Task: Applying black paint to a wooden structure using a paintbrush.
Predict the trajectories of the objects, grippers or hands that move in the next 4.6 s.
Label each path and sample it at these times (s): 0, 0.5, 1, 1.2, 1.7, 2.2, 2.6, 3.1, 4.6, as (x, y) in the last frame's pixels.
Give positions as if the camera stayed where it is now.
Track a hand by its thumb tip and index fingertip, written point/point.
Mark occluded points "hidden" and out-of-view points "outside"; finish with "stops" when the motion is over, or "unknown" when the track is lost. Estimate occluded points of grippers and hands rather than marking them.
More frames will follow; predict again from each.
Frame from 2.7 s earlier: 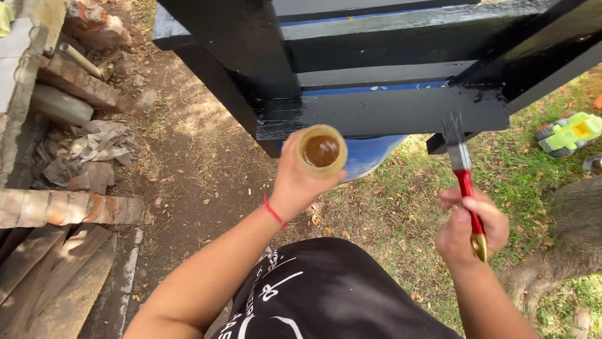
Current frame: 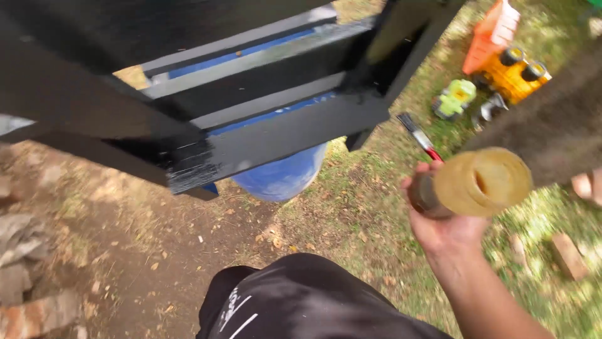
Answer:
glass jar of amber liquid: (470, 185) (433, 210) (335, 246) (289, 257) (153, 273) (139, 266) (154, 257) (150, 258) (155, 248)
red-handled paintbrush: (431, 151) (400, 175) (314, 184) (282, 192) (232, 159) (222, 148) (227, 149) (232, 136) (253, 141)
right hand: (481, 174)/(450, 169) (431, 185)/(408, 184) (348, 198)/(334, 203) (312, 214)/(299, 209) (239, 175)/(225, 158) (231, 165)/(214, 151) (236, 164)/(220, 151) (245, 156)/(229, 145) (261, 155)/(250, 141)

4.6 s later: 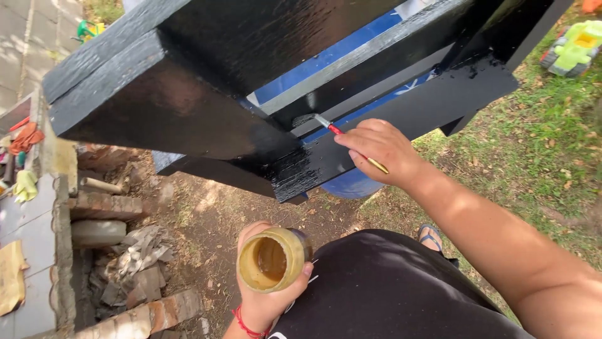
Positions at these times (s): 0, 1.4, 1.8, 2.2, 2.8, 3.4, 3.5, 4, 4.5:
glass jar of amber liquid: (274, 258) (205, 276) (204, 269) (208, 267) (207, 268) (206, 266) (205, 265) (205, 265) (214, 259)
red-handled paintbrush: (342, 137) (444, 107) (331, 157) (436, 90) (434, 91) (324, 163) (322, 169) (360, 133) (485, 88)
left hand: (309, 265)/(277, 234) (237, 291)/(215, 249) (237, 285)/(212, 241) (239, 290)/(218, 255) (237, 290)/(212, 249) (235, 282)/(208, 238) (236, 283)/(209, 237) (235, 282)/(208, 239) (244, 280)/(214, 231)
right hand: (353, 150)/(339, 138) (435, 124)/(440, 103) (339, 173)/(328, 161) (434, 108)/(431, 89) (430, 99)/(431, 79) (330, 176)/(322, 163) (329, 182)/(323, 171) (370, 148)/(357, 141) (474, 108)/(473, 86)

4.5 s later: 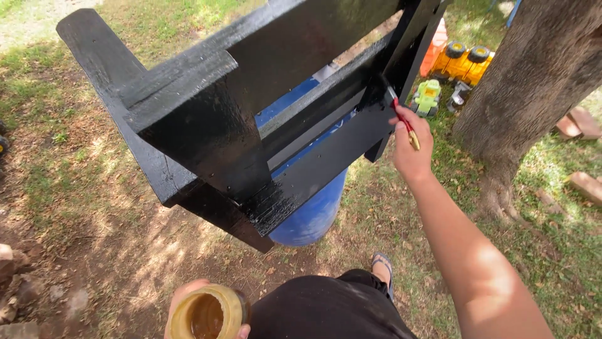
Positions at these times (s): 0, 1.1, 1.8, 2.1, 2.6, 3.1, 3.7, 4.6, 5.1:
glass jar of amber liquid: (210, 314) (234, 307) (233, 308) (232, 310) (230, 316) (230, 319) (270, 295) (339, 245) (329, 247)
red-handled paintbrush: (400, 111) (396, 90) (382, 81) (364, 82) (337, 113) (417, 127) (409, 183) (424, 134) (384, 149)
left hand: (249, 326)/(204, 282) (271, 317)/(232, 278) (272, 316)/(233, 278) (271, 316)/(234, 280) (267, 323)/(231, 288) (267, 326)/(229, 290) (302, 301)/(269, 270) (364, 251)/(326, 225) (351, 248)/(317, 230)
right hand: (398, 124)/(392, 111) (393, 89)/(387, 83) (387, 92)/(373, 85) (359, 88)/(355, 87) (342, 124)/(330, 118) (421, 124)/(410, 121) (413, 178)/(411, 179) (430, 136)/(423, 128) (393, 156)/(383, 144)

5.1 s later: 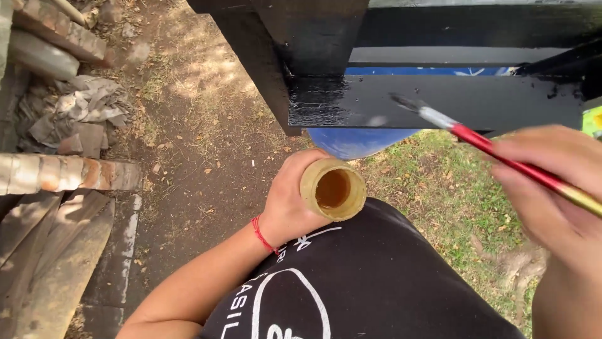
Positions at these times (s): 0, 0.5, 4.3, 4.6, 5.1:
glass jar of amber liquid: (332, 188) (320, 182) (323, 193) (325, 190) (318, 181)
red-handled paintbrush: (494, 151) (426, 245) (410, 230) (427, 224) (475, 148)
left hand: (350, 206)/(335, 164) (335, 193)/(314, 152) (322, 177)/(312, 164) (325, 181)/(311, 156) (331, 184)/(309, 147)
right hand: (495, 167)/(501, 143) (453, 290)/(437, 266) (420, 233)/(403, 218) (471, 219)/(449, 209) (481, 157)/(488, 152)

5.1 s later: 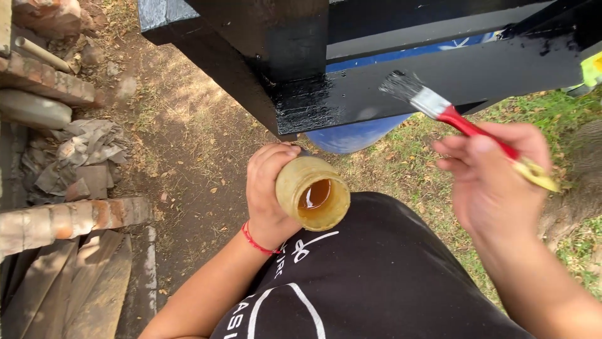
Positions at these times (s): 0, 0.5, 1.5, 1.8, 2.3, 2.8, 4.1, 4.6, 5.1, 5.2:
glass jar of amber liquid: (310, 190) (275, 202) (247, 193) (247, 189) (250, 186) (255, 187) (254, 188) (256, 185) (255, 191) (256, 192)
red-handled paintbrush: (466, 127) (372, 93) (371, 83) (398, 75) (424, 71) (433, 70) (519, 59) (513, 58) (527, 50) (548, 48)
left hand: (325, 190)/(295, 158) (296, 197)/(259, 169) (270, 190)/(230, 161) (271, 186)/(233, 156) (273, 184)/(235, 154) (278, 185)/(239, 153) (271, 189)/(243, 156) (273, 188)/(245, 154) (273, 191)/(245, 158) (272, 190)/(246, 160)
right hand: (473, 135)/(479, 128) (369, 95)/(376, 94) (364, 84)/(368, 84) (391, 78)/(396, 78) (418, 73)/(421, 72) (426, 72)/(428, 73) (513, 63)/(522, 61) (515, 61)/(522, 57) (538, 47)/(539, 51) (553, 41)/(552, 52)

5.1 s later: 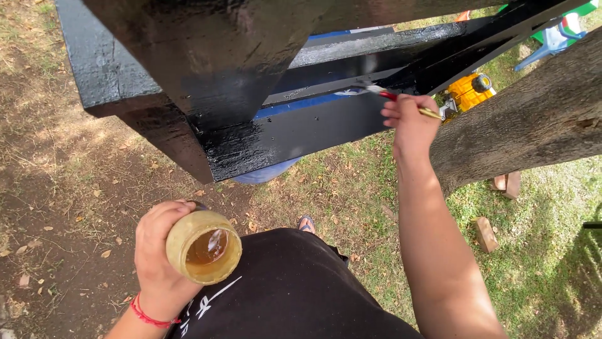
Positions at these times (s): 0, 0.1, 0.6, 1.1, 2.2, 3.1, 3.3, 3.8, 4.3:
glass jar of amber liquid: (203, 246) (203, 247) (198, 251) (196, 256) (182, 255) (175, 249) (175, 251) (170, 254) (166, 254)
red-handled paintbrush: (395, 98) (407, 97) (407, 98) (402, 87) (386, 103) (392, 96) (391, 95) (379, 93) (370, 98)
left hand: (222, 241)/(187, 213) (219, 240)/(188, 214) (216, 245)/(179, 221) (214, 250)/(177, 225) (201, 254)/(162, 224) (195, 245)/(155, 217) (195, 247)/(155, 218) (188, 251)/(149, 221) (185, 250)/(146, 220)
right hand: (401, 96)/(402, 99) (408, 93)/(410, 100) (415, 92)/(416, 103) (410, 84)/(405, 83) (390, 109)/(387, 103) (400, 100)/(397, 96) (398, 93)/(395, 96) (386, 88)/(380, 92) (378, 94)/(371, 95)

